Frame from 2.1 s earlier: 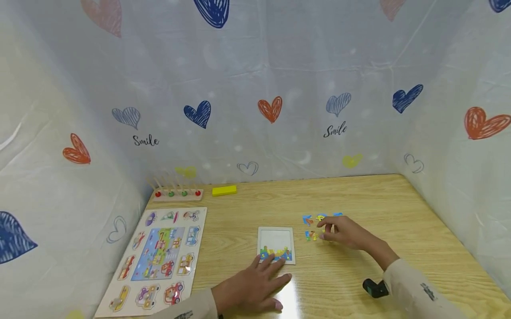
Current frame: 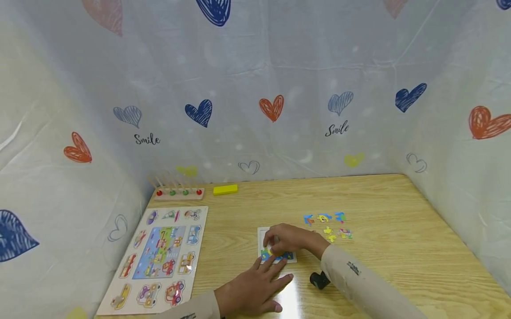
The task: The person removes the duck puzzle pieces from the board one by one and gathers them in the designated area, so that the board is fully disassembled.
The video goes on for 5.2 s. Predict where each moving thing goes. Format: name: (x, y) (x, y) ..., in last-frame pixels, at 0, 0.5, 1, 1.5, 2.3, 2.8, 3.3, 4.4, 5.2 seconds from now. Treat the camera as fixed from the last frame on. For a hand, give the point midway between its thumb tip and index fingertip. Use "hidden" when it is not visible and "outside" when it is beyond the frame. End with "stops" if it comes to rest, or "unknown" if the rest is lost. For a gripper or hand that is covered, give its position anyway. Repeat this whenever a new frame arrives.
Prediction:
blue and green corner puzzle piece: (266, 253) (266, 253) (266, 253) (266, 253) (266, 253) (266, 253) (265, 251) (267, 241) (292, 238)
right hand: (266, 251) (267, 251) (267, 252) (267, 251) (267, 252) (265, 251) (263, 252) (264, 239) (287, 234)

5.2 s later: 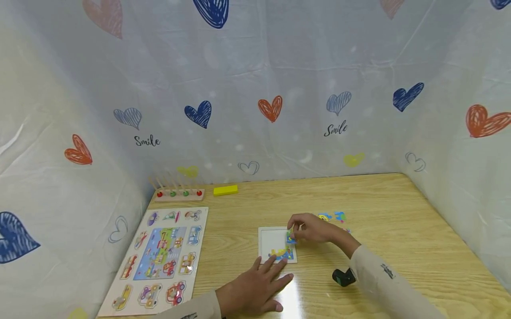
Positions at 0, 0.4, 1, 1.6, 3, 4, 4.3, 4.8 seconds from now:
blue and green corner puzzle piece: (291, 237) (307, 243) (320, 248) (319, 250) (316, 252) stops
left hand: (287, 292) (287, 292) (287, 291) (287, 292) (287, 292) (292, 298) stops
right hand: (287, 234) (301, 238) (316, 244) (316, 249) (315, 254) (309, 249) (300, 247) (286, 248)

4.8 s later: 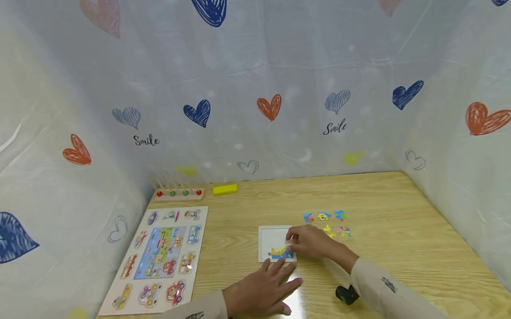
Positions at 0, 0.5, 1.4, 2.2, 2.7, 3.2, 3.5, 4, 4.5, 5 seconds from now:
yellow and blue edge puzzle piece: (277, 253) (277, 253) (277, 253) (276, 252) (276, 252) (277, 251) (278, 246) (285, 237) (296, 236) (309, 234)
right hand: (286, 246) (281, 250) (279, 252) (277, 252) (274, 251) (273, 252) (274, 246) (281, 239) (294, 235) (305, 231)

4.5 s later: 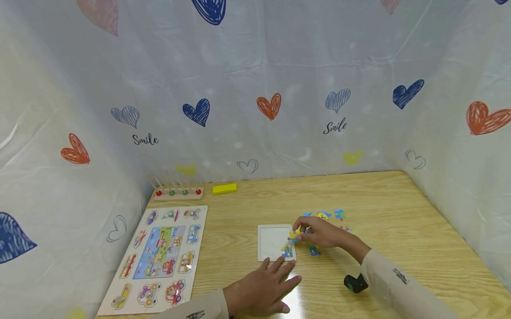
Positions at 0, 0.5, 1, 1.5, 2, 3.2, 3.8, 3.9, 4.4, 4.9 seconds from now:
yellow and blue edge puzzle piece: (295, 236) (309, 233) (323, 239) (333, 243) (335, 249) stops
left hand: (295, 294) (295, 295) (295, 294) (295, 294) (295, 294) (295, 294) (293, 293) (291, 289) (275, 270) (273, 270)
right hand: (294, 235) (305, 230) (318, 239) (332, 244) (333, 250) (335, 251) (333, 247) (331, 246) (312, 243) (290, 247)

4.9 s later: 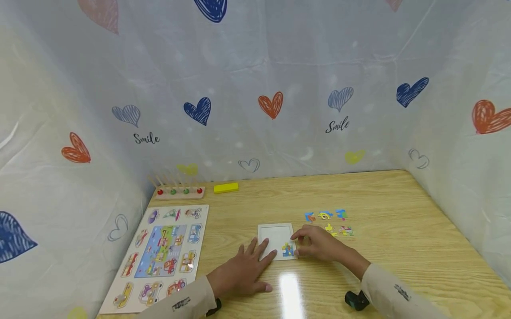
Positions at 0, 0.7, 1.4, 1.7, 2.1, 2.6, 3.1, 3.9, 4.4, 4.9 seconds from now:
blue and yellow corner puzzle piece: (288, 250) (288, 250) (288, 250) (288, 249) (288, 248) (286, 249) (301, 245) (345, 239) (353, 248) hidden
right hand: (292, 247) (284, 252) (284, 253) (284, 251) (285, 251) (283, 249) (298, 242) (342, 235) (349, 247) unknown

